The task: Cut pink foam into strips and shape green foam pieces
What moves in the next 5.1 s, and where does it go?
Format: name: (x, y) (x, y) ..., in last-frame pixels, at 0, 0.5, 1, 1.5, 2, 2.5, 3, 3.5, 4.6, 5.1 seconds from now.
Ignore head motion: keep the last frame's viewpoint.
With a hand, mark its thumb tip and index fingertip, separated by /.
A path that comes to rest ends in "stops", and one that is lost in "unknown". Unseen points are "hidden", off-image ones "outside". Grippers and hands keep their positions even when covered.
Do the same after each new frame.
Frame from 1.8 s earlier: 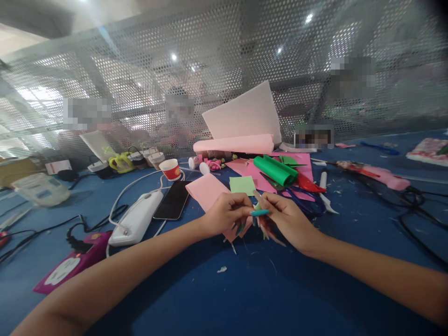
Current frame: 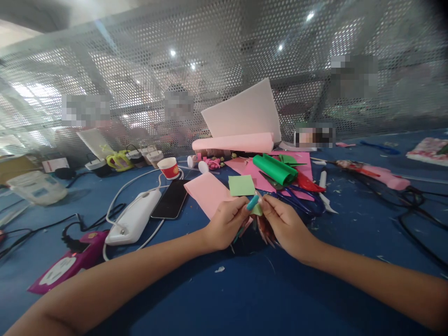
right hand: (257, 200)/(258, 217) (250, 202)/(256, 215) (250, 200)/(252, 215) (256, 196)/(256, 212) (251, 199)/(253, 218) (249, 206)/(254, 226) (254, 200)/(256, 216) stops

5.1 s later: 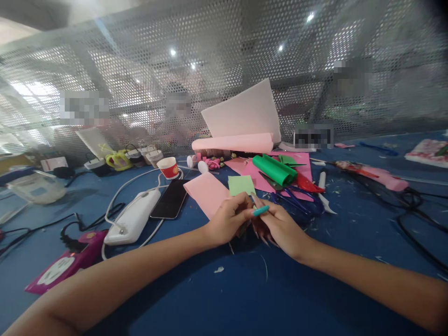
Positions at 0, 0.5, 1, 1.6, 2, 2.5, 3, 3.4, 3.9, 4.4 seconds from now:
small light green foam piece: (253, 207) (252, 211) (255, 209) (251, 211) (253, 210) (250, 221) (252, 226) (249, 214) (250, 213) (250, 217)
left hand: (260, 207)/(248, 214) (253, 202)/(245, 210) (252, 203)/(243, 210) (248, 199)/(244, 211) (256, 211)/(249, 216) (260, 227)/(252, 224) (257, 220)/(252, 227) (251, 203)/(243, 216) (251, 199)/(245, 214) (254, 204)/(248, 221)
right hand: (251, 202)/(254, 217) (252, 203)/(247, 217) (252, 210)/(247, 218) (245, 217)/(247, 223) (244, 227)/(244, 232) (244, 240)/(252, 239) (241, 236)/(249, 239) (245, 227)/(250, 221) (249, 221)/(252, 211) (250, 220)/(254, 224)

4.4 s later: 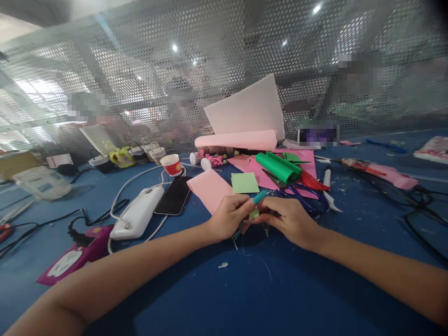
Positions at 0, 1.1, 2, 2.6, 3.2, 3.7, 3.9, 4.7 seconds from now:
small light green foam piece: (254, 214) (251, 202) (255, 199) (258, 209) (257, 209) (259, 214) stops
left hand: (258, 200)/(252, 217) (263, 212)/(271, 207) (252, 201)/(258, 188) (264, 219)/(260, 190) (263, 220)/(263, 193) (266, 224)/(264, 199) stops
right hand: (255, 216)/(258, 220) (253, 206)/(255, 210) (257, 200)/(262, 207) (260, 210)/(262, 208) (259, 214)/(261, 209) (252, 212)/(261, 215) stops

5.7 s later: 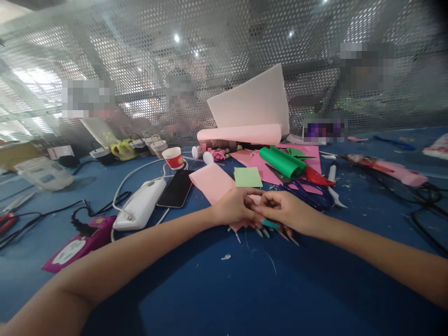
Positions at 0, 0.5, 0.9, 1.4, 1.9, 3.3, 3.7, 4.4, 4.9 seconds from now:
left hand: (267, 223)/(269, 197) (265, 202)/(260, 177) (267, 209)/(272, 191) (266, 205)/(273, 189) (265, 200)/(266, 181) (262, 196)/(256, 207) (263, 191)/(259, 204) stops
right hand: (253, 208)/(264, 214) (260, 189)/(268, 200) (267, 185)/(261, 201) (262, 189)/(258, 202) (261, 191)/(262, 202) (264, 192)/(270, 214) (268, 185)/(267, 207) (264, 190)/(266, 204) (261, 202)/(266, 202)

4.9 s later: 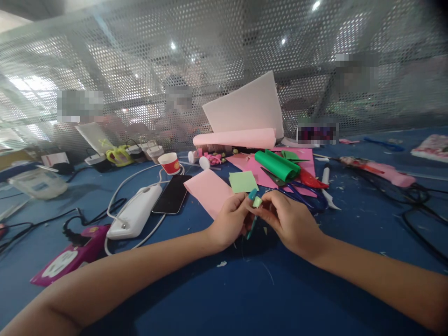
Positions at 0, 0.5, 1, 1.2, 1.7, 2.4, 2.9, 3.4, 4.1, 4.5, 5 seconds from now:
left hand: (255, 196)/(255, 209) (258, 197)/(256, 212) (260, 199)/(256, 214) (260, 199)/(257, 214) (258, 198)/(258, 212) (251, 195)/(251, 207) (251, 195)/(244, 208) (253, 195)/(245, 208) (256, 194)/(244, 207) (248, 186)/(243, 200) (253, 192)/(248, 205)
right hand: (256, 208)/(261, 208) (260, 207)/(259, 206) (262, 192)/(266, 210) (261, 192)/(266, 210) (260, 195)/(263, 209) (259, 195)/(264, 210) (255, 202)/(255, 198) (256, 211)/(256, 207) (260, 211)/(260, 215) (262, 186)/(264, 197) (262, 190)/(264, 202)

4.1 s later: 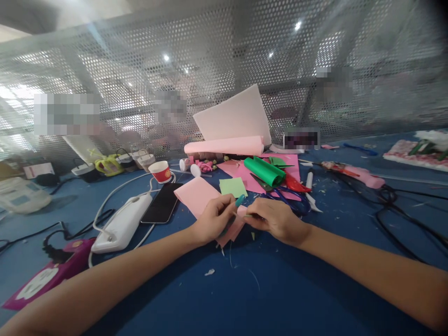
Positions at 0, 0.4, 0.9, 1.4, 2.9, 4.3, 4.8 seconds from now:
small light green foam piece: (246, 206) (247, 203) (248, 207) (241, 205) (241, 213) stops
left hand: (241, 202)/(231, 215) (233, 194)/(230, 208) (239, 200)/(235, 212) (239, 199)/(237, 212) (240, 218)/(238, 212) (242, 227)/(239, 218) (243, 226)/(236, 217)
right hand: (245, 218)/(246, 222) (246, 194)/(249, 204) (247, 198)/(250, 209) (244, 196)/(248, 210) (242, 202)/(242, 217) (239, 204)/(240, 218) (237, 203)/(239, 220)

